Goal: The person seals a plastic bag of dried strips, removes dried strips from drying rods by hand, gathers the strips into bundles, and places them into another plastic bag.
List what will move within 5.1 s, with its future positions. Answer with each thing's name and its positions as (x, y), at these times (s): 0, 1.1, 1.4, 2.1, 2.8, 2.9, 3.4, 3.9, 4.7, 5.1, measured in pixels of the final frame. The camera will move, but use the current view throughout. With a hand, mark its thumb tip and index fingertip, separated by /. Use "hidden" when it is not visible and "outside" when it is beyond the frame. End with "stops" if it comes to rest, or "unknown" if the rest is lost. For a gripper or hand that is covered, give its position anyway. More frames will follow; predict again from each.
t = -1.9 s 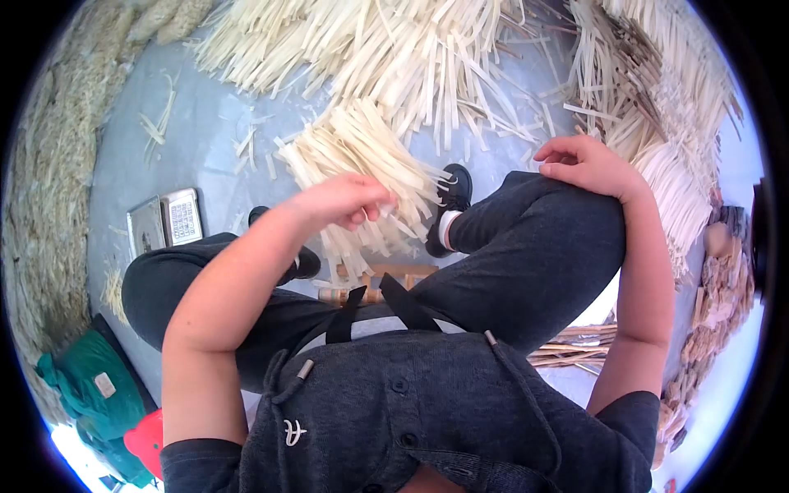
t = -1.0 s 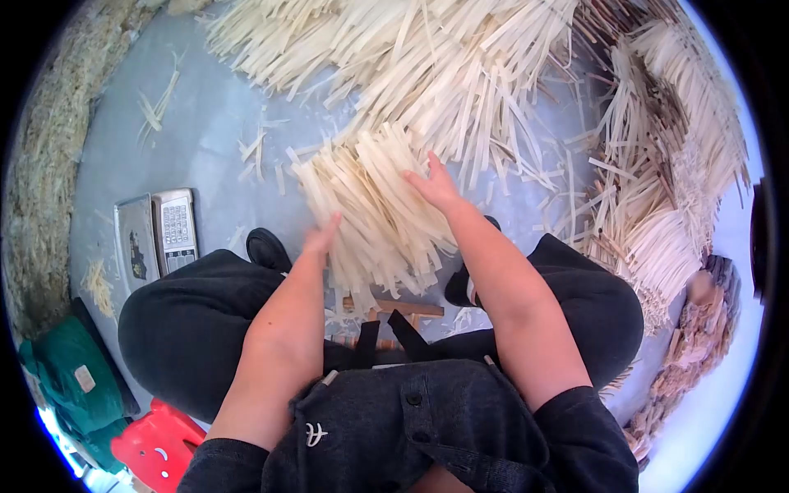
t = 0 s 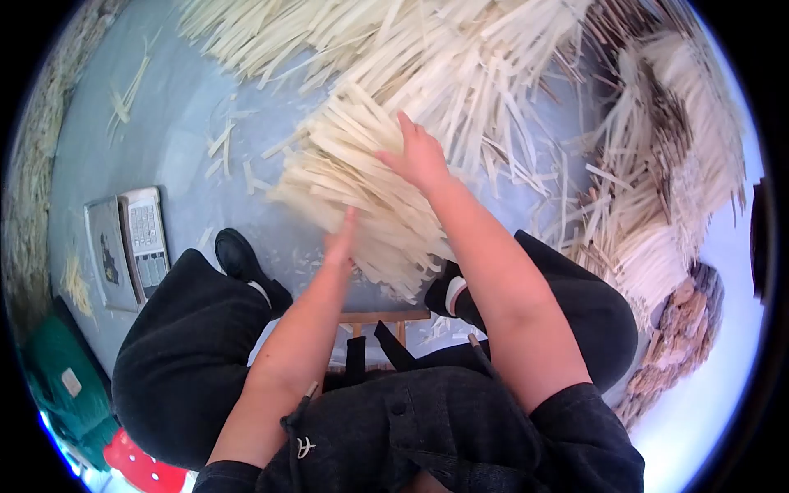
bundle of pale dried strips: (364, 187) outside stops
clear plastic zip bag: hidden (562, 351) (562, 350) (557, 346) (561, 357) (561, 357) (676, 387) outside outside outside
left hand: (352, 208)/(347, 220) (561, 241)/(555, 208) (547, 247)/(542, 215) (482, 246)/(475, 214) (467, 214)/(461, 165) (471, 230)/(468, 181) (553, 337)/(542, 294) (308, 377)/(354, 316) unknown
right hand: (381, 155)/(403, 112) (545, 319)/(551, 321) (541, 322)/(539, 327) (539, 319)/(540, 320) (556, 346)/(552, 348) (569, 345)/(564, 347) (692, 350)/(682, 341) (396, 409)/(398, 394) (371, 351)/(387, 322) (363, 357)/(372, 355)

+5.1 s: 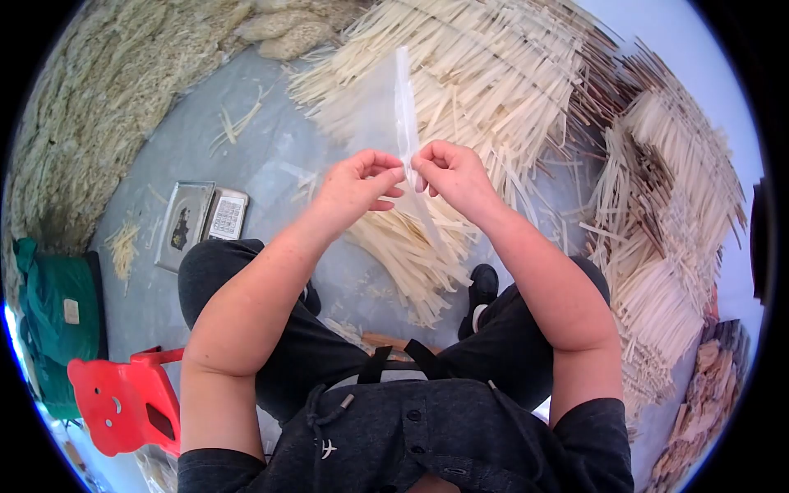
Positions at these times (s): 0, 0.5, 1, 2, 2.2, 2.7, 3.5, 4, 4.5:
clear plastic zip bag: (380, 142) (399, 154) (403, 180) (420, 181) (401, 182) (413, 194) (396, 181) (377, 180) (395, 190)
left hand: (400, 168)/(400, 167) (405, 163)/(411, 176) (393, 174)/(388, 175) (422, 183)/(423, 171) (356, 128)/(363, 121) (400, 155)/(402, 149) (388, 163)/(386, 173) (342, 135)/(337, 144) (388, 150)/(381, 160)
right hand: (414, 163)/(416, 173) (413, 176)/(423, 183) (423, 184)/(434, 186) (435, 163)/(438, 168) (455, 167)/(460, 172) (451, 152)/(463, 157) (425, 165)/(432, 148) (444, 233)/(445, 224) (383, 238)/(371, 226)

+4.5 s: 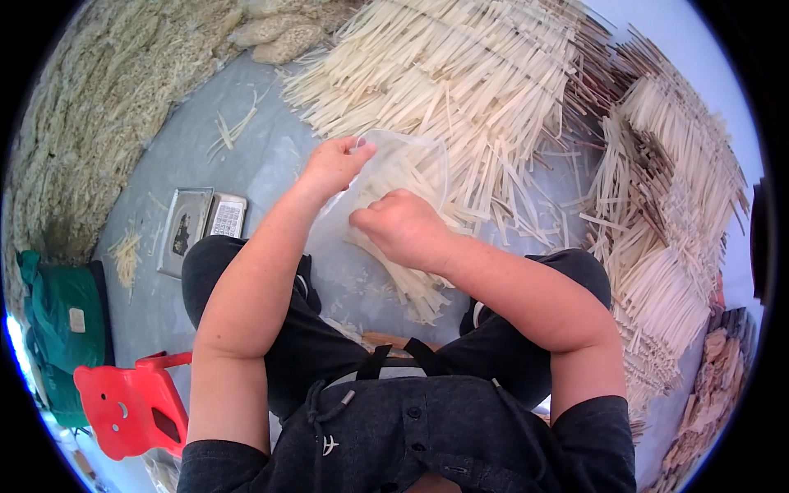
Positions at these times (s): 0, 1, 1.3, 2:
clear plastic zip bag: (376, 185) (357, 183) (360, 191) (364, 168)
left hand: (374, 146)/(369, 157) (329, 140)/(328, 139) (343, 148)/(349, 144) (312, 125)/(314, 123)
right hand: (371, 234)/(359, 223) (368, 253)/(378, 250) (380, 254)/(379, 246) (422, 210)/(402, 202)

